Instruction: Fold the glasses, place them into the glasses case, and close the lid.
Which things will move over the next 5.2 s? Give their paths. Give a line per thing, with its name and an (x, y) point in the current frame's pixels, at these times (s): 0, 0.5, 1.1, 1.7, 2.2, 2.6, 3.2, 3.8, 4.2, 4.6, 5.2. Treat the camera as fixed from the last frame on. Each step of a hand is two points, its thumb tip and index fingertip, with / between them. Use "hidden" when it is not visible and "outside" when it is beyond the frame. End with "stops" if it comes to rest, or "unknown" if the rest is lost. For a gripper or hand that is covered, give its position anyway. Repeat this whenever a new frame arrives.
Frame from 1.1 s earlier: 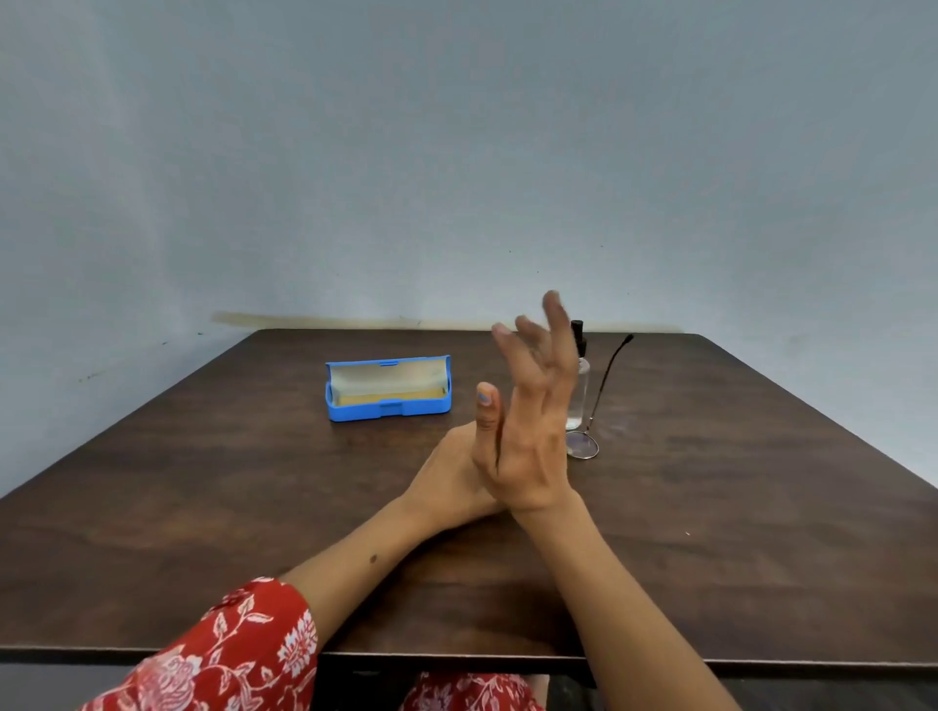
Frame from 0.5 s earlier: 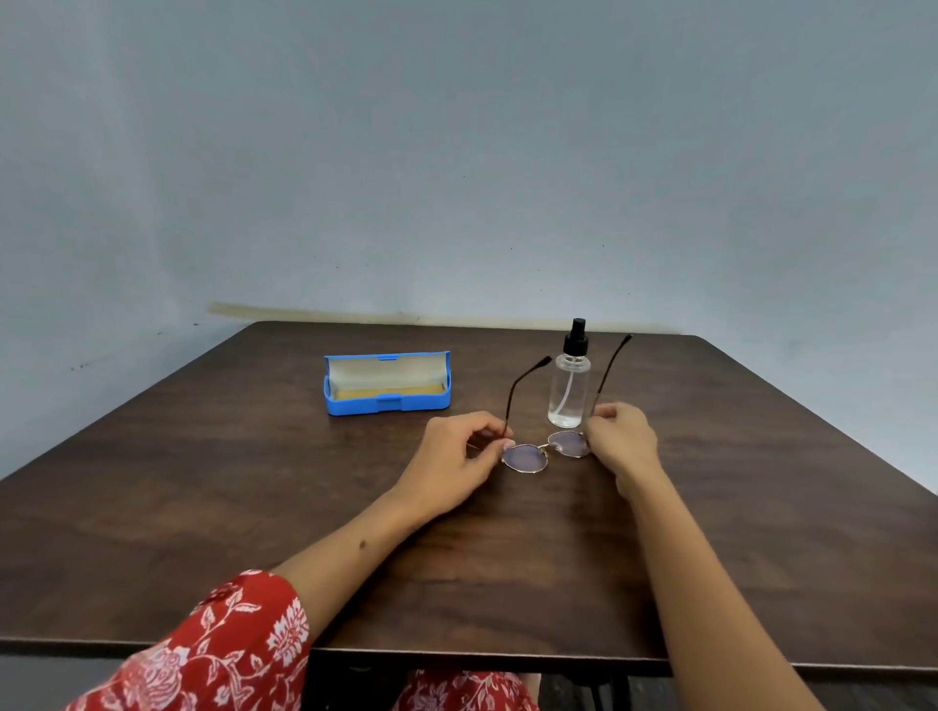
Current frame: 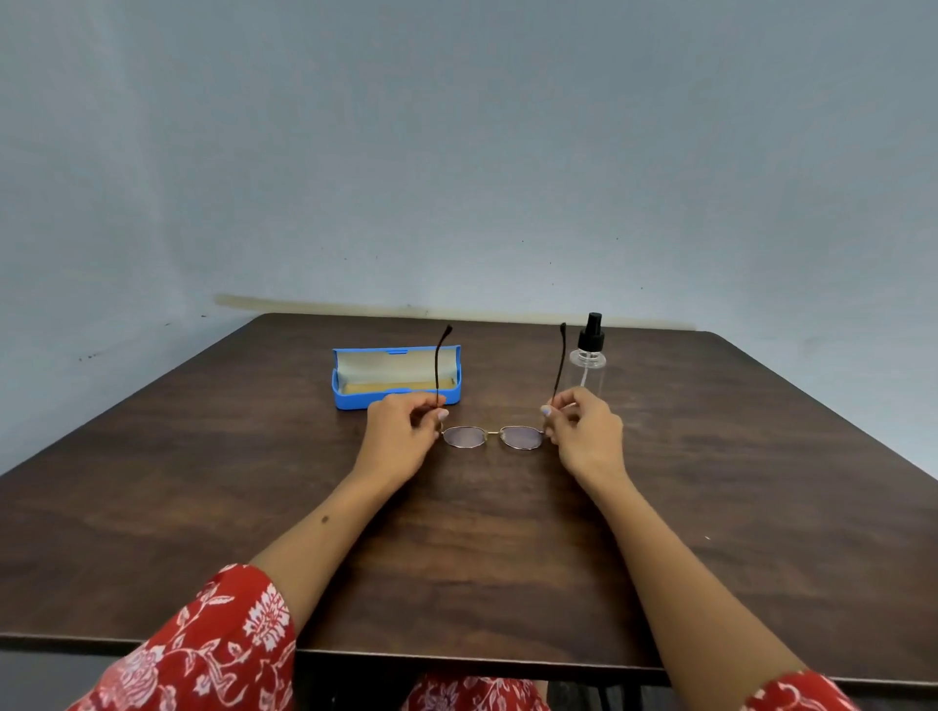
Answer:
thin metal-framed glasses: (494, 432) (489, 435) (481, 437) (477, 427) (469, 404) (433, 372) (399, 371) (403, 383) stops
blue hinged glasses case: (397, 377) (397, 377) (397, 377) (397, 377) (397, 377) (397, 377) (397, 377) (397, 377) (397, 377) (396, 375) (460, 394)
left hand: (440, 409)/(444, 399) (437, 415)/(455, 397) (427, 428)/(440, 409) (423, 408)/(429, 405) (414, 394)/(415, 387) (378, 369)/(378, 367) (349, 370)/(347, 367) (344, 379)/(352, 381) (356, 375)/(344, 370) (354, 334)/(333, 328) (418, 343)/(407, 362)
right hand: (546, 408)/(550, 413) (546, 417)/(542, 414) (533, 425)/(515, 417) (527, 425)/(524, 414) (527, 421)/(519, 417) (485, 388)/(483, 378) (450, 370)/(452, 366) (453, 373)/(453, 369) (468, 357)/(477, 349) (433, 339)/(458, 334) (509, 353)/(525, 363)

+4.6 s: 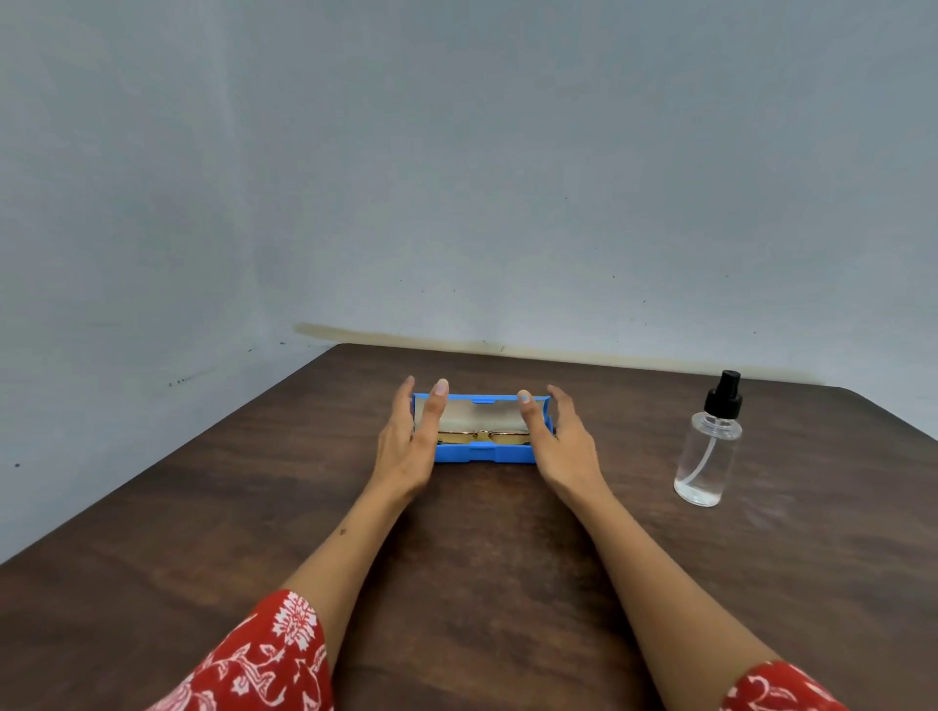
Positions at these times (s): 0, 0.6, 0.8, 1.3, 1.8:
blue hinged glasses case: (482, 430) (559, 460) (559, 468) (550, 463) (545, 461)
left hand: (440, 382)/(413, 370) (510, 395)/(492, 413) (512, 411)/(489, 419) (515, 437)/(488, 417) (512, 437)/(485, 413)
right hand: (525, 389)/(547, 382) (616, 412)/(631, 423) (609, 420)/(636, 435) (588, 441)/(614, 427) (643, 406)/(696, 384)

